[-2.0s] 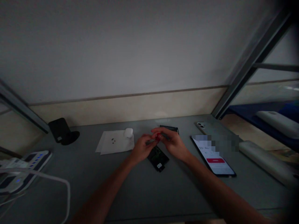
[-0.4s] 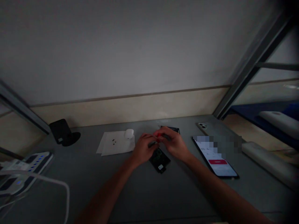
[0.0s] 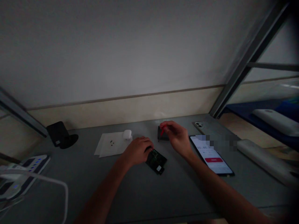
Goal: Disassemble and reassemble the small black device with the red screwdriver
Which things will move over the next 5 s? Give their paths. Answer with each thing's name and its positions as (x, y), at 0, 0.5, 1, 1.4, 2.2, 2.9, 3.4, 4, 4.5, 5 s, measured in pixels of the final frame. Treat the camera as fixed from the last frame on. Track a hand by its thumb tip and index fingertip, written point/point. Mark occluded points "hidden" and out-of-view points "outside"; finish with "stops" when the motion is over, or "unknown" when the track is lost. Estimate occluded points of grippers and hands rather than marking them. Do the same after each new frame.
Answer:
red screwdriver: (163, 129) (163, 129) (163, 129) (162, 129) (157, 136) stops
green circuit board with black connector: (157, 161) (157, 161) (157, 161) (157, 161) (157, 149) stops
black device base tray: (155, 161) (155, 161) (155, 161) (155, 161) (154, 150) stops
left hand: (152, 149)/(154, 151) (151, 150)/(154, 151) (150, 145)/(151, 149) (124, 142)/(121, 145) (161, 158)/(157, 144) (161, 158)/(157, 144) (158, 141)/(159, 140) stops
right hand: (164, 128)/(161, 127) (164, 128)/(162, 127) (164, 127)/(161, 127) (164, 128)/(162, 127) (156, 137)/(155, 136) (156, 138)/(155, 137) (158, 137)/(153, 137) (155, 137)/(150, 135) (155, 138)/(150, 135) (157, 136)/(151, 135)

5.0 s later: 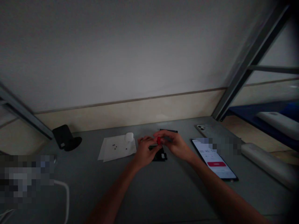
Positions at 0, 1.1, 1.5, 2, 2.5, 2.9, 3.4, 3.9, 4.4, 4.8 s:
red screwdriver: (159, 141) (159, 141) (158, 142) (159, 141) (158, 139) (165, 137) (165, 138) (166, 134) (167, 133) (168, 133)
green circuit board with black connector: (160, 154) (160, 154) (160, 154) (160, 154) (160, 154) (158, 151) (157, 144) (159, 138) (157, 136) (159, 135)
left hand: (162, 146)/(162, 143) (161, 147)/(160, 146) (162, 146)/(159, 146) (162, 147)/(160, 145) (163, 166)/(162, 147) (164, 162)/(162, 144) (162, 154)/(158, 136) (151, 138)/(154, 136) (148, 137)/(151, 137) (127, 144)/(126, 148)
right hand: (159, 140)/(154, 138) (158, 141)/(155, 142) (158, 142)/(156, 142) (159, 141)/(155, 140) (158, 140)/(155, 140) (160, 143)/(157, 137) (163, 153)/(156, 137) (161, 147)/(156, 131) (160, 145)/(153, 130) (159, 142)/(160, 129)

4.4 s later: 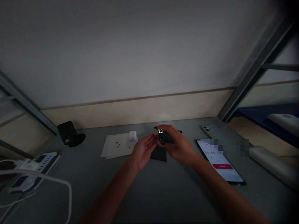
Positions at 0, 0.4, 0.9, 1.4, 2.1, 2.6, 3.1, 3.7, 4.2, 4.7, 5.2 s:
green circuit board with black connector: (162, 135) (163, 134) (160, 137) (154, 138) (154, 138) (157, 139) (154, 145) (153, 146) (152, 147) (153, 147) (155, 148)
black device base tray: (158, 154) (158, 154) (158, 154) (156, 153) (157, 156) (156, 156) (152, 147) (151, 147) (150, 148) (150, 149) (152, 149)
left hand: (151, 135)/(155, 136) (130, 142)/(129, 146) (130, 140)/(131, 144) (150, 163)/(153, 143) (144, 168)/(151, 146) (146, 165)/(148, 147) (148, 156)/(146, 140) (144, 155)/(146, 140) (143, 157)/(146, 141) (145, 160)/(146, 142) (146, 160)/(146, 143)
right hand: (164, 144)/(158, 129) (163, 141)/(164, 127) (163, 143)/(162, 132) (163, 143)/(161, 133) (165, 141)/(161, 133) (162, 146)/(161, 136) (162, 151)/(159, 140) (160, 153)/(156, 141) (159, 154)/(154, 143) (161, 154)/(156, 144) (163, 155)/(157, 144)

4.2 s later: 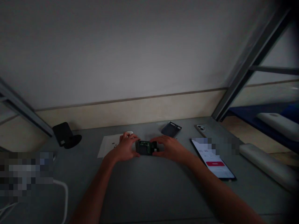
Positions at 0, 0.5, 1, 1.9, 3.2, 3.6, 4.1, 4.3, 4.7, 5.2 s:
red screwdriver: hidden hidden hidden hidden (163, 131) (164, 132) (157, 136) (156, 136) (155, 138) (145, 132)
left hand: (139, 157)/(142, 141) (141, 159)/(142, 142) (142, 160)/(142, 143) (142, 161)/(142, 144) (125, 149)/(126, 150) (124, 150)/(124, 151) (145, 142)/(146, 144) stops
right hand: (155, 153)/(150, 143) (157, 153)/(152, 144) (158, 154)/(153, 144) (157, 155)/(151, 145) (164, 133)/(158, 128) (164, 132)/(158, 128) (158, 135)/(156, 133) (157, 136)/(154, 135) (155, 138)/(152, 135) (144, 133)/(142, 130)

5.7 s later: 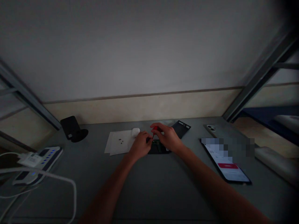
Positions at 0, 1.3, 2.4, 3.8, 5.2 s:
right hand: (153, 131)/(151, 127) (154, 132)/(151, 130) (155, 132)/(152, 130) (154, 134)/(150, 131) (149, 132)/(143, 130)

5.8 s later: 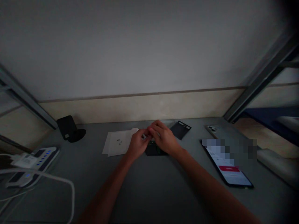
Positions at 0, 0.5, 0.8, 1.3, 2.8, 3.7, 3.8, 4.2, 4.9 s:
red screwdriver: (149, 132) (151, 132) (151, 131) (151, 131) (152, 131) (156, 125) stops
left hand: (152, 135)/(152, 134) (151, 134)/(154, 135) (151, 134)/(153, 135) (150, 136)/(153, 137) (132, 145)/(133, 147) (146, 131)/(143, 136) (147, 131)/(144, 135) (148, 131)/(145, 137) (149, 132)/(148, 136)
right hand: (150, 130)/(147, 132) (151, 129)/(148, 130) (150, 130)/(149, 130) (151, 131)/(150, 130) (150, 131)/(149, 131) (158, 122)/(157, 123) (157, 122)/(157, 123) (157, 123)/(157, 123) (155, 128)/(154, 128)

